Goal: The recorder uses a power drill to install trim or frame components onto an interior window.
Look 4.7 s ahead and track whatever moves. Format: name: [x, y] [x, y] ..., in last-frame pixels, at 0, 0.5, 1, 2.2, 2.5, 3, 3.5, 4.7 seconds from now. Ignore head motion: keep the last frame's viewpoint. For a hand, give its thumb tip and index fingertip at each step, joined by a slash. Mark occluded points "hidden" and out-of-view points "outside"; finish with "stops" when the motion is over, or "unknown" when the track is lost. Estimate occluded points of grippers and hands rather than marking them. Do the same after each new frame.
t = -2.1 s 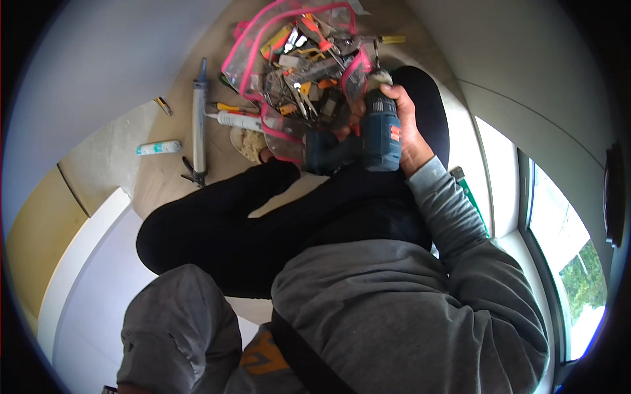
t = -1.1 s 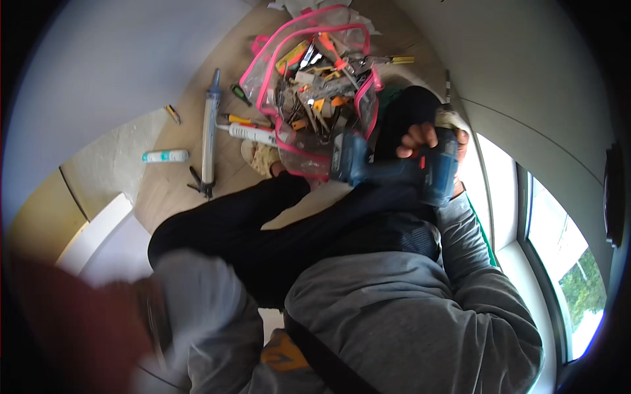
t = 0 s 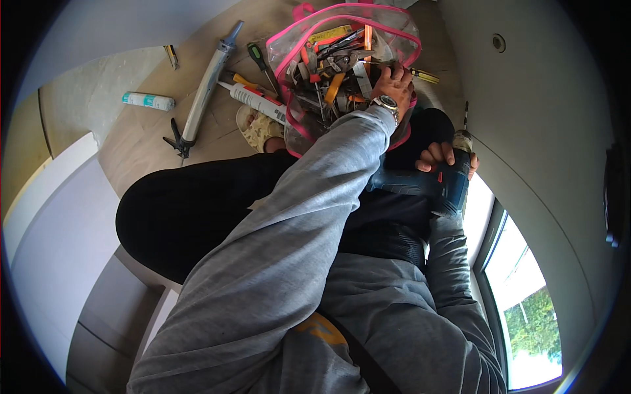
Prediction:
blue cordless drill: [446, 181] [475, 198] [470, 109] [484, 106] stops
clear tool bag with pink trim: [343, 75] [345, 83] [350, 81] [351, 86] [347, 84] stops
yellow-handled screwdriver: [413, 72] [413, 72] [413, 72] [325, 59] [352, 59] [352, 59] [352, 59] hidden
round black and silver tape measure: hidden hidden [340, 81] [340, 81] [340, 81] [319, 90] stops
left hand: [403, 92]/[405, 84] [348, 88]/[347, 80] [374, 128]/[374, 119] [367, 74]/[366, 70] [386, 94]/[396, 71] [358, 115]/[358, 114] [379, 69]/[380, 61] [372, 102]/[379, 92]
right hand: [477, 155]/[452, 165] [528, 172]/[488, 171] [470, 78]/[466, 92] [417, 108]/[415, 112] [420, 106]/[417, 114] [426, 105]/[422, 109] [424, 109]/[423, 117] [424, 107]/[423, 114]

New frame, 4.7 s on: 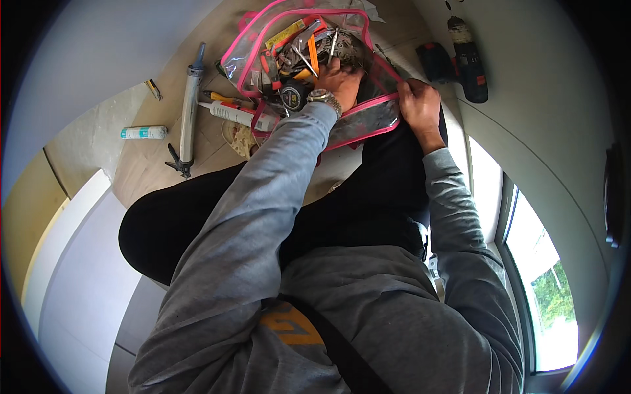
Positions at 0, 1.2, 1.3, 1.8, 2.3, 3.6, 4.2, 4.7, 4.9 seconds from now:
flat orange tool: [314, 54] [314, 54] [314, 54] [314, 54] [270, 92] [270, 76] stops
silver metal pliers: hidden hidden hidden hidden hidden [315, 39] [289, 35] [293, 42] [295, 43]
left hand: [351, 88]/[358, 76] [346, 80]/[333, 52] [345, 79]/[334, 53] [341, 105]/[340, 96] [335, 115]/[330, 114] [298, 85]/[292, 83] [328, 72]/[320, 43] [338, 84]/[354, 62] [328, 69]/[329, 43]
right hand: [403, 83]/[405, 90] [399, 86]/[402, 90] [398, 86]/[401, 90] [398, 86]/[400, 91] [382, 85]/[387, 80] [310, 68]/[308, 60] [275, 62]/[281, 57] [263, 68]/[269, 62] [264, 72]/[268, 67]

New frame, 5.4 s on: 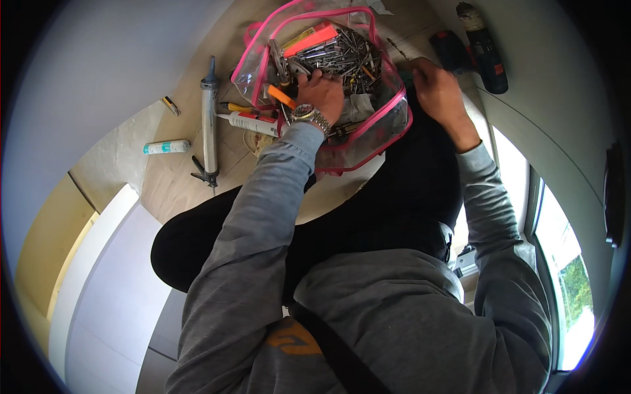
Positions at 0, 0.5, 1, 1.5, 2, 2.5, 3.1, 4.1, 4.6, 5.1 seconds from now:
red and yellow small box: [311, 40] [311, 40] [311, 40] [311, 40] [321, 32] [307, 49] [293, 69] [294, 64] [294, 75] [297, 75]
left hand: [335, 89]/[337, 84] [339, 99]/[337, 96] [343, 90]/[342, 92] [378, 83]/[364, 86] [337, 52]/[324, 26] [334, 97]/[328, 69] [327, 106]/[322, 101] [328, 91]/[329, 80] [328, 101]/[329, 91] [329, 101]/[330, 92]
right hand: [412, 71]/[409, 66] [140, 289]/[138, 283] [79, 344]/[83, 345] [129, 387]/[133, 391] [374, 163]/[364, 159] [368, 85]/[367, 85] [359, 73]/[355, 66] [351, 58]/[342, 44] [352, 73]/[349, 55] [349, 60]/[343, 43]

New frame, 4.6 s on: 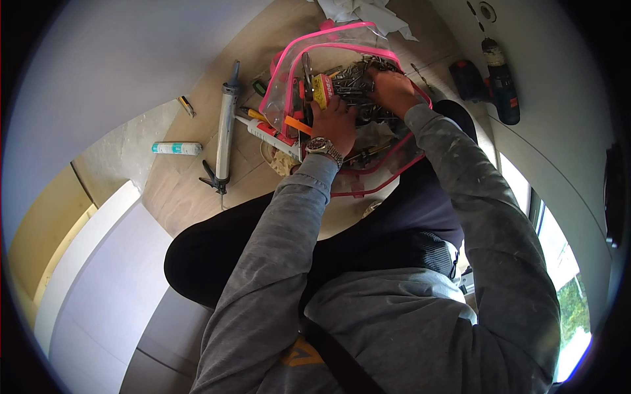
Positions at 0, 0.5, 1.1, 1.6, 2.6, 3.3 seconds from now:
red and yellow small box: [321, 90] [323, 91] [324, 92] [326, 118] [352, 157] hidden
left hand: [349, 119]/[350, 109] [350, 118]/[351, 110] [345, 121]/[344, 106] [311, 139]/[318, 107] [362, 120]/[352, 112] [361, 130]/[350, 119]
right hand: [372, 93]/[370, 76] [370, 80]/[366, 64] [356, 103]/[352, 95] [381, 128]/[375, 125] [381, 112]/[378, 107] [370, 113]/[361, 85]

